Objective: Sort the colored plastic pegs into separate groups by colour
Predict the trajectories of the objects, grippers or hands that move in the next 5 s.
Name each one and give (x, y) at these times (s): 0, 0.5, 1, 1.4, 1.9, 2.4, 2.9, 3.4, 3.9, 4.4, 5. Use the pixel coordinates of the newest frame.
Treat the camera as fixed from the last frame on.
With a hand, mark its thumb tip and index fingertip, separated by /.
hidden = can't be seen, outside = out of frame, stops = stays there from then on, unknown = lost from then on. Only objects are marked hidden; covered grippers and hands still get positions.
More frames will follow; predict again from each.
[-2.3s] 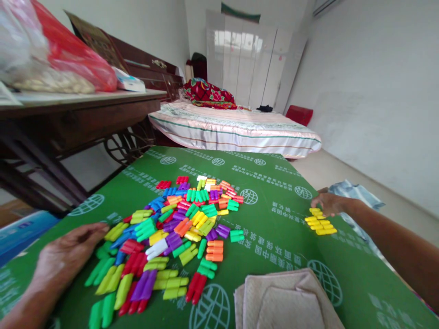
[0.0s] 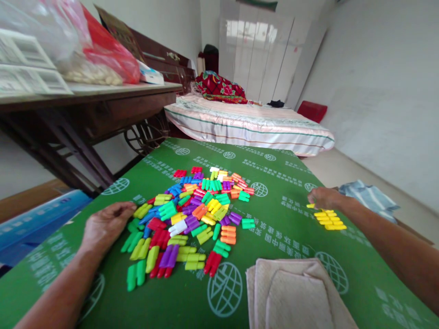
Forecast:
yellow peg block: (311, 206) (314, 209) (317, 213) stops
left hand: (134, 208)/(134, 207) (134, 208)/(135, 207) (134, 209)/(135, 209) (133, 211)/(135, 211) stops

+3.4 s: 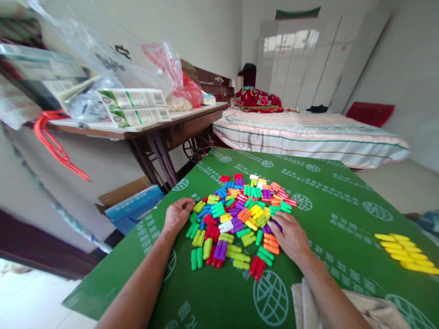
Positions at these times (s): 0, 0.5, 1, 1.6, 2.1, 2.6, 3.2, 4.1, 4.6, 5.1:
green peg block: (286, 207) (286, 207) (286, 207) (286, 207) (287, 211) (287, 212) (289, 215) (290, 218) stops
right hand: (271, 222)/(269, 221) (272, 221)/(271, 219) (276, 220)/(273, 222) (279, 217)/(283, 206) (285, 216)/(284, 212) (290, 217)/(288, 208) (291, 220)/(287, 209) (287, 219)/(289, 211) (287, 218)/(290, 215) (294, 225)/(283, 213)

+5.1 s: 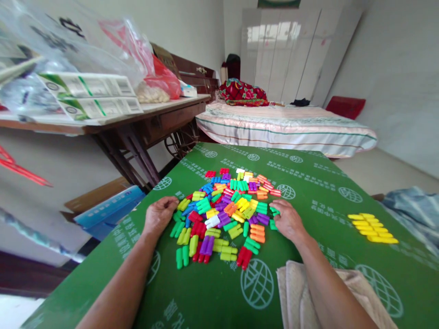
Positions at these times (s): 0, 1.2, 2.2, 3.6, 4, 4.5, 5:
left hand: (178, 202)/(178, 203) (177, 199)/(177, 199) (178, 203)/(179, 204) (191, 210)/(191, 205) (187, 207)/(186, 203) (185, 204)/(184, 201) (189, 207)/(186, 203)
right hand: (278, 215)/(268, 205) (275, 213)/(270, 205) (278, 214)/(275, 207) stops

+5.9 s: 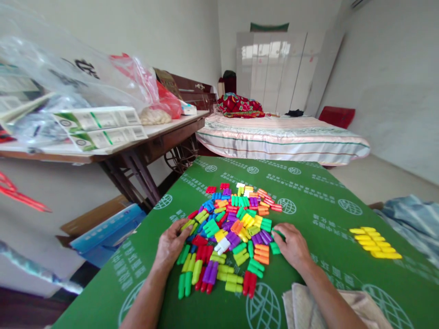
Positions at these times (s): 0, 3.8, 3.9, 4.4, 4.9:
right hand: (274, 232)/(271, 232) (305, 293)/(308, 295) (291, 274)/(299, 285) (264, 257)/(273, 269) (266, 265)/(267, 274)

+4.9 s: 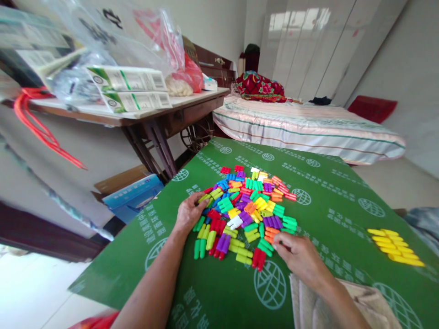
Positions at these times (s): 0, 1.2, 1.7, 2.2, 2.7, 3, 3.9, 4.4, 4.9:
cluster of lime green peg blocks: (239, 248) (239, 248) (235, 242) (232, 238) (234, 238) (231, 230) (248, 223) (260, 219) (259, 222)
right hand: (275, 244)/(274, 252) (253, 263)/(248, 258) (213, 261)/(212, 247) (240, 248)/(237, 245) (237, 249)/(235, 242) (232, 247)/(228, 232) (251, 222)/(253, 215) (267, 218)/(266, 208) (264, 220)/(262, 211)

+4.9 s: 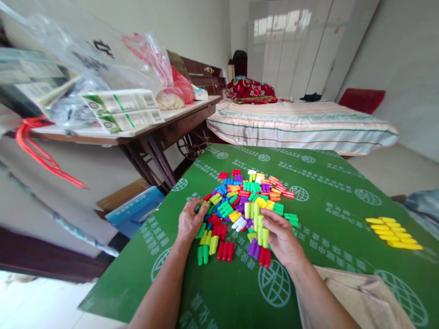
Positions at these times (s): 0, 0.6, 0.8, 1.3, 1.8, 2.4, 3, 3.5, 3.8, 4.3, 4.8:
lime green peg block: (201, 207) (245, 215) (246, 209) (246, 208) (243, 210) (250, 216) (245, 215) (251, 219) (251, 219) (255, 214) (256, 212)
cluster of lime green peg blocks: (258, 223) (261, 236) (262, 228) (262, 225) (263, 224) (264, 226) (263, 225) (267, 224) (267, 224) (267, 219) (269, 217)
left hand: (207, 204)/(205, 203) (257, 217)/(253, 212) (257, 209)/(252, 207) (256, 207)/(250, 207) (252, 207)/(247, 206) (262, 218)/(256, 213) (258, 215)/(252, 212) (266, 223)/(257, 211) (264, 225)/(258, 213) (263, 216)/(259, 205) (260, 213)/(259, 205)
right hand: (263, 220)/(261, 212) (262, 226)/(256, 218) (264, 221)/(255, 216) (261, 221)/(254, 217) (260, 219)/(256, 215) (262, 217)/(257, 212) (263, 216)/(257, 212) (270, 211)/(262, 211) (269, 211)/(261, 211) (262, 211)/(258, 209) (258, 222)/(259, 211)

